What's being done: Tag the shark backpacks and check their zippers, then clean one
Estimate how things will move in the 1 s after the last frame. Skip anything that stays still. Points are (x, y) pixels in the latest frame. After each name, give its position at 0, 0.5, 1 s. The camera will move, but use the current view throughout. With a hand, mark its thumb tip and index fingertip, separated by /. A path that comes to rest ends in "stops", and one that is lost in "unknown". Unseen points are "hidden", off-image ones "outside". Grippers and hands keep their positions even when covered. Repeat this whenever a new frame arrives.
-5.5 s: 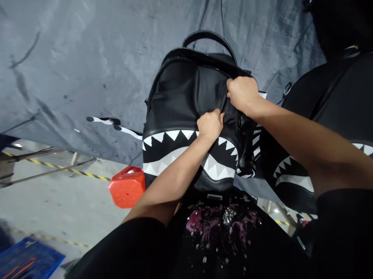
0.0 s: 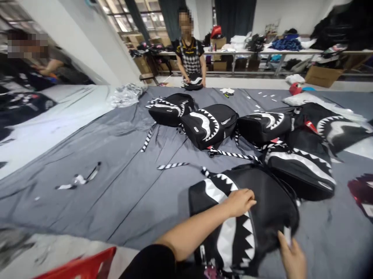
black shark-mouth backpack: (244, 219) (255, 221) (264, 223)
black shark-mouth backpack: (210, 126) (211, 125) (196, 138)
left hand: (253, 201)/(251, 199) (217, 138)/(215, 125) (203, 148)/(201, 142)

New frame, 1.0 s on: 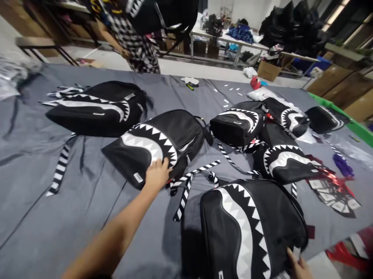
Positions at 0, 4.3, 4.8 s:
black shark-mouth backpack: (252, 229) (98, 273) (98, 273)
black shark-mouth backpack: (156, 147) (137, 182) (137, 182)
left hand: (171, 167)/(167, 159) outside outside

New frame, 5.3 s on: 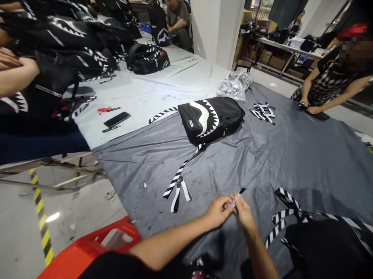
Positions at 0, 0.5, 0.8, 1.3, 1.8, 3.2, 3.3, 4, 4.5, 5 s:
black shark-mouth backpack: (211, 119) (211, 119) (208, 118) (210, 149) (212, 198) (219, 193) (219, 192) (221, 191) stops
white zipper pull strap with black ends: (235, 199) (221, 147) (214, 122) (228, 169) (265, 227) (247, 222) (245, 217) (240, 216) stops
left hand: (230, 205)/(230, 204) (165, 178)/(170, 170) (156, 164)/(161, 158) (189, 172)/(198, 165) (246, 235)/(248, 218) (245, 212)/(244, 209) (245, 212)/(241, 209) (234, 217)/(235, 214) (235, 217)/(235, 211) (234, 210)/(234, 212)

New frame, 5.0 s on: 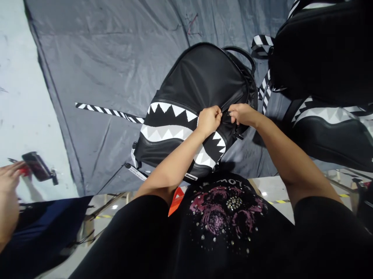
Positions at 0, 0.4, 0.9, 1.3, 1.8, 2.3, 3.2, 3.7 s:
black shark-mouth backpack: (195, 111) (196, 110) (195, 110) (194, 109) (195, 110) (193, 112) (195, 107) (189, 116)
white zipper pull strap with black ends: (227, 113) (223, 114) (224, 115) (225, 113) (229, 111) (234, 104) (240, 93) (237, 103)
left hand: (220, 114)/(221, 116) (218, 115)/(221, 116) (218, 116)/(220, 116) (218, 116)/(220, 116) (218, 117)/(220, 116) (225, 111)/(220, 113) (229, 98)/(229, 99) (230, 93)/(228, 96)

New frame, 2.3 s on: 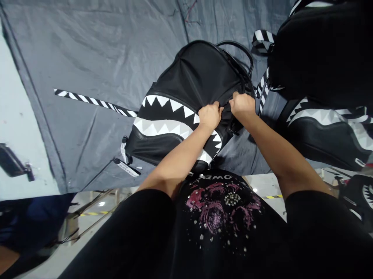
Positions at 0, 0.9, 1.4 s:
white zipper pull strap with black ends: (231, 102) (239, 90) (235, 101)
left hand: (222, 108)/(218, 110) (227, 95)/(226, 96) (229, 89)/(227, 92)
right hand: (230, 102)/(233, 100) (240, 89)/(239, 91) (241, 107)/(237, 105)

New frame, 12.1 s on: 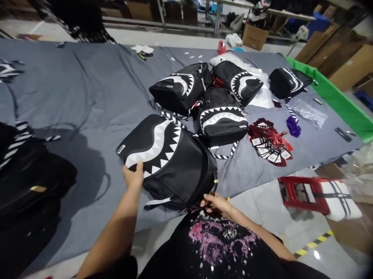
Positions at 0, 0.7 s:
black shark-mouth backpack: (168, 163) (181, 164)
right hand: (204, 195)/(205, 196) (232, 132)/(228, 124)

